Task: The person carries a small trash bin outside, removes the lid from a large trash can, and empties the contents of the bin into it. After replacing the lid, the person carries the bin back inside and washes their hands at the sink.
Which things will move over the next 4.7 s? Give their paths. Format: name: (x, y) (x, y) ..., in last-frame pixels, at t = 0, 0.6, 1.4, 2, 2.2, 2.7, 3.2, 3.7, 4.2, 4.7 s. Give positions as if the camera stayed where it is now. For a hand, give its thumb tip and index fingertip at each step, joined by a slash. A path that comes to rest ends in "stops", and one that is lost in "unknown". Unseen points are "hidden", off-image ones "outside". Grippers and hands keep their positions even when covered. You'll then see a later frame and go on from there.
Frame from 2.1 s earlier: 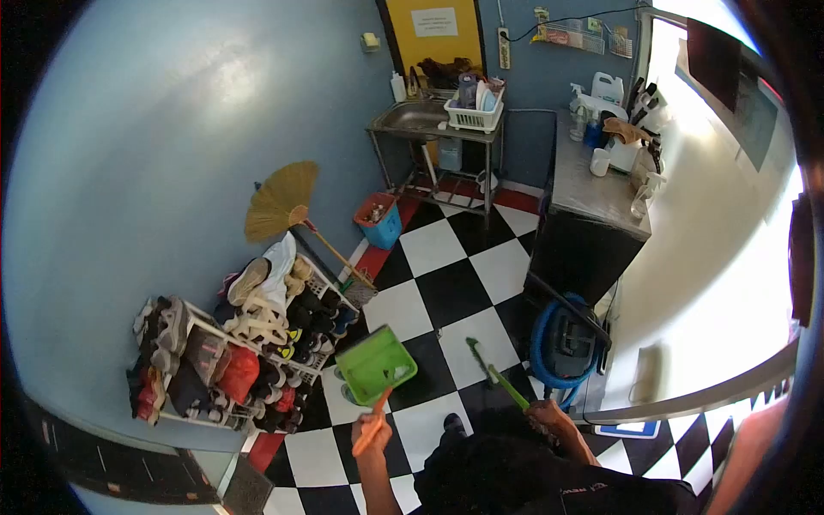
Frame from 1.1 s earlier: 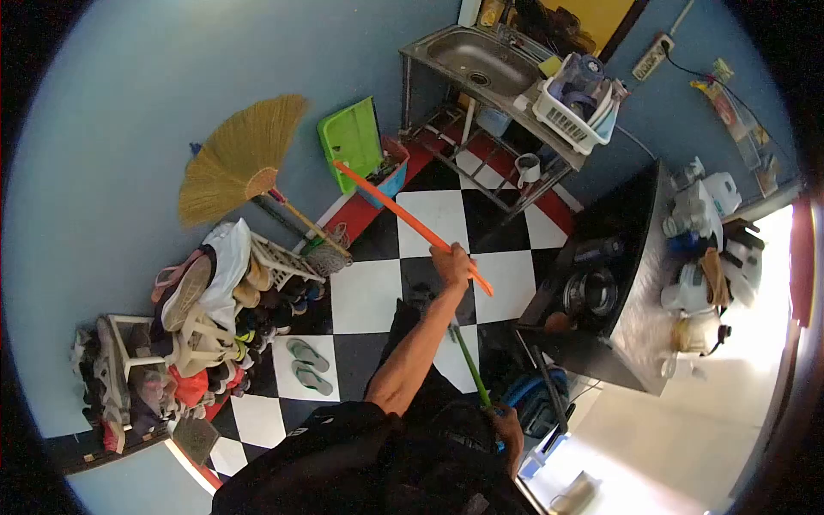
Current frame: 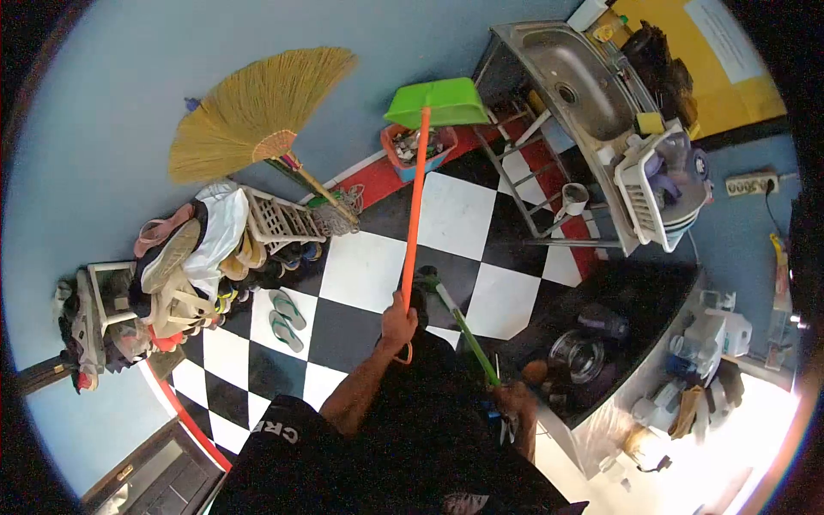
green dustpan with orange handle: (434, 106) (451, 165) (411, 226) (393, 221) (390, 215) (390, 212) (393, 213) (397, 214) (394, 215) (385, 215)
green-handled broom: (466, 331) (478, 360) (459, 350) (454, 334) (451, 331) (437, 307) (424, 272) (408, 216) (396, 164) (386, 175)
left hand: (410, 308)/(398, 293) (350, 407)/(349, 398) (377, 257)/(373, 265) (374, 166)/(372, 175) (364, 146)/(363, 154) (377, 129)/(375, 142) (375, 126)/(375, 149) (377, 146)/(381, 151) (367, 161)/(354, 163) (388, 144)/(380, 143)
right hand: (492, 390)/(498, 391) (478, 419)/(478, 419) (463, 394)/(457, 398) (441, 379)/(443, 384) (442, 382)/(446, 388) (443, 355)/(451, 352) (435, 313)/(443, 309) (417, 216)/(421, 213) (371, 126)/(376, 129) (425, 140)/(422, 135)

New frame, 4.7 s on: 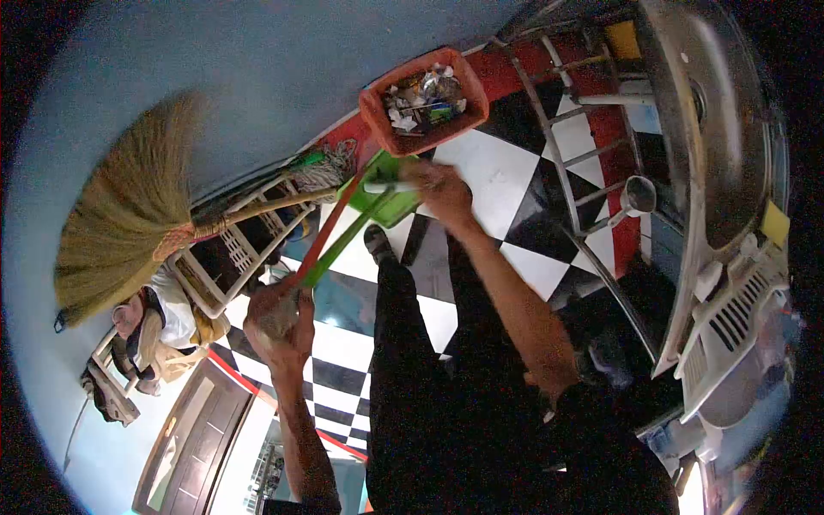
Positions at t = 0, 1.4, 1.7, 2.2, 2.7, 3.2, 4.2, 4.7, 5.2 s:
green dustpan with orange handle: (381, 191) (460, 117) (501, 120) (497, 139) (397, 132) (397, 132) (397, 132) hidden hidden
green-handled broom: (342, 241) (323, 190) (329, 116) (320, 88) (337, 85) (337, 85) (337, 85) hidden hidden
small blue bin with orange liner: (424, 102) (513, 174) (523, 187) (526, 203) (525, 205) (538, 259) (344, 461) (303, 452) (321, 456)
left hand: (305, 289)/(294, 281) (296, 201)/(281, 198) (345, 79)/(323, 69) (328, 36)/(287, 51) (350, 62)/(226, 14) (329, 360)/(317, 336) (363, 401)/(372, 392) (376, 449)/(381, 442) (406, 487)/(409, 484)
right hand: (408, 181)/(403, 166) (545, 212)/(548, 202) (572, 226)/(563, 216) (569, 244)/(553, 243) (566, 251)/(546, 247) (567, 307)/(542, 294) (324, 482)/(326, 469) (287, 472)/(291, 462) (308, 476)/(310, 466)

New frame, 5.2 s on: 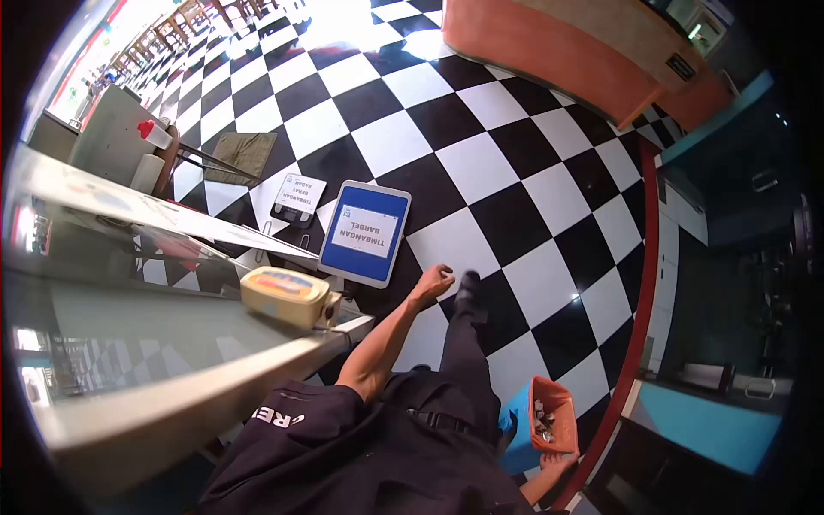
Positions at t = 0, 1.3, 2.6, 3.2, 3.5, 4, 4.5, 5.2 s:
small blue bin with orange liner: (541, 424) (438, 3) outside outside outside outside outside outside
left hand: (450, 278)/(447, 273) (343, 28)/(344, 33) outside outside outside outside outside outside
right hand: (578, 448)/(557, 446) outside/(455, 1) outside outside outside outside outside outside

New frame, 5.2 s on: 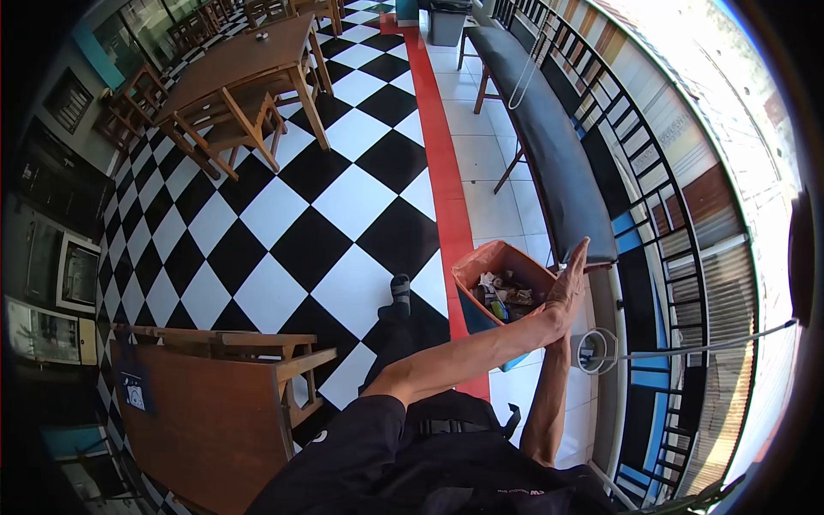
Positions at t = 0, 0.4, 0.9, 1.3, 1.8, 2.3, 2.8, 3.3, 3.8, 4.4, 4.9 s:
small blue bin with orange liner: (502, 291) (486, 165) (462, 83) (453, 43) (455, 19) (462, 17) (467, 5) (467, 3) (462, 11) (442, 18) (458, 5)
gray trash can lid: (449, 4) (449, 4) (449, 4) (449, 4) (449, 4) outside (448, 4) outside (509, 22) (507, 44) (503, 35)
left hand: (557, 312)/(554, 290) (539, 208)/(541, 206) (403, 44)/(399, 46) (366, 43)/(362, 46) outside outside outside outside outside (488, 19)/(490, 19) (480, 7)/(485, 7)
right hand: (569, 291)/(553, 293) (519, 160)/(517, 178) (485, 76)/(485, 94) (472, 38)/(471, 50) (469, 12)/(464, 22) (468, 3)/(460, 17) outside outside/(459, 4) outside/(449, 6) (442, 5)/(434, 12) outside

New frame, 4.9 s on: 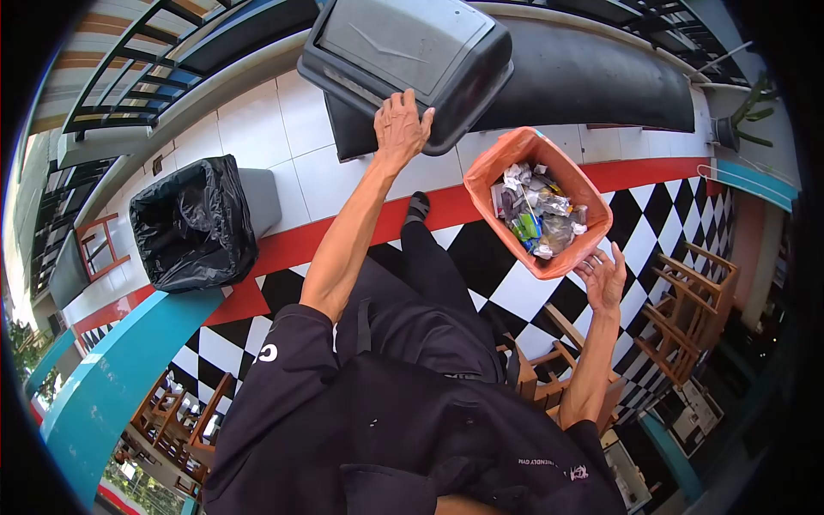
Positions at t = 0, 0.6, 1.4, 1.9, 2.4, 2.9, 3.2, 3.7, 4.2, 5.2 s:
small blue bin with orange liner: (538, 203) (239, 289) (165, 253) (177, 250) (186, 239) (159, 248) (133, 268) (129, 298) (134, 309) (171, 296)
gray trash can lid: (407, 58) (385, 51) stops
left hand: (429, 114)/(409, 96) (261, 391)/(262, 390) (165, 369)/(165, 365) (173, 257)/(170, 250) (169, 242)/(185, 242) (139, 247)/(163, 246) (111, 279)/(134, 271) (109, 317)/(125, 300) (132, 346)/(139, 326) (185, 339)/(188, 327)
right hand: (618, 246)/(589, 249) (281, 276)/(288, 273) (114, 267)/(138, 250) (151, 250)/(169, 225) (177, 239)/(199, 238) (164, 232)/(181, 247) (134, 259)/(160, 251) (140, 294)/(165, 278) (166, 306)/(181, 288) (167, 284)/(180, 277)

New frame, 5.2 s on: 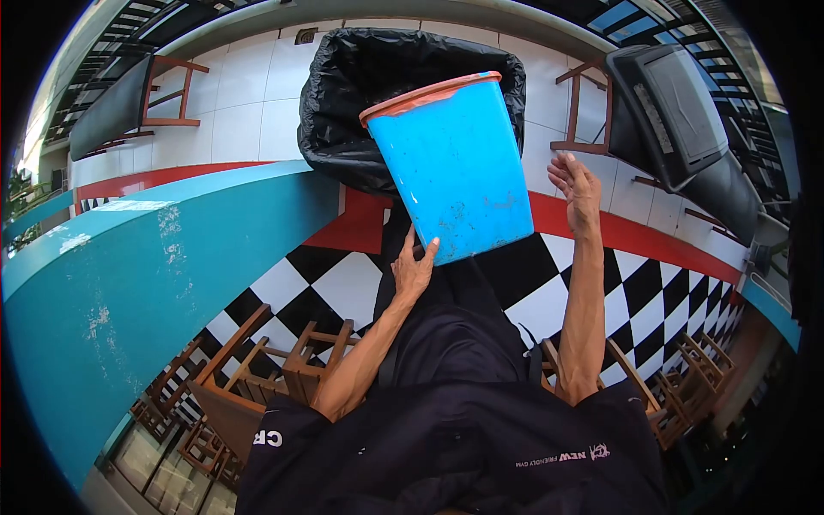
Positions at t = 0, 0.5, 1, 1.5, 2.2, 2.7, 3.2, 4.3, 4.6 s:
small blue bin with orange liner: (451, 167) (449, 162) (441, 161) (437, 146) (380, 71) (360, 93) (375, 98) (393, 101) (389, 100)
left hand: (439, 241)/(415, 225) (441, 237)/(414, 220) (444, 242)/(415, 222) (452, 249)/(421, 221) (354, 260)/(337, 245) (322, 269)/(323, 267) (311, 284)/(316, 283) (311, 284)/(313, 281) (325, 295)/(326, 294)
right hand: (573, 157)/(557, 160) (437, 110)/(417, 122) (397, 81)/(395, 101) (367, 87)/(379, 100) (441, 86)/(420, 104) (387, 156)/(389, 159) (363, 125)/(364, 134) (444, 113)/(447, 121) (409, 107)/(415, 115)

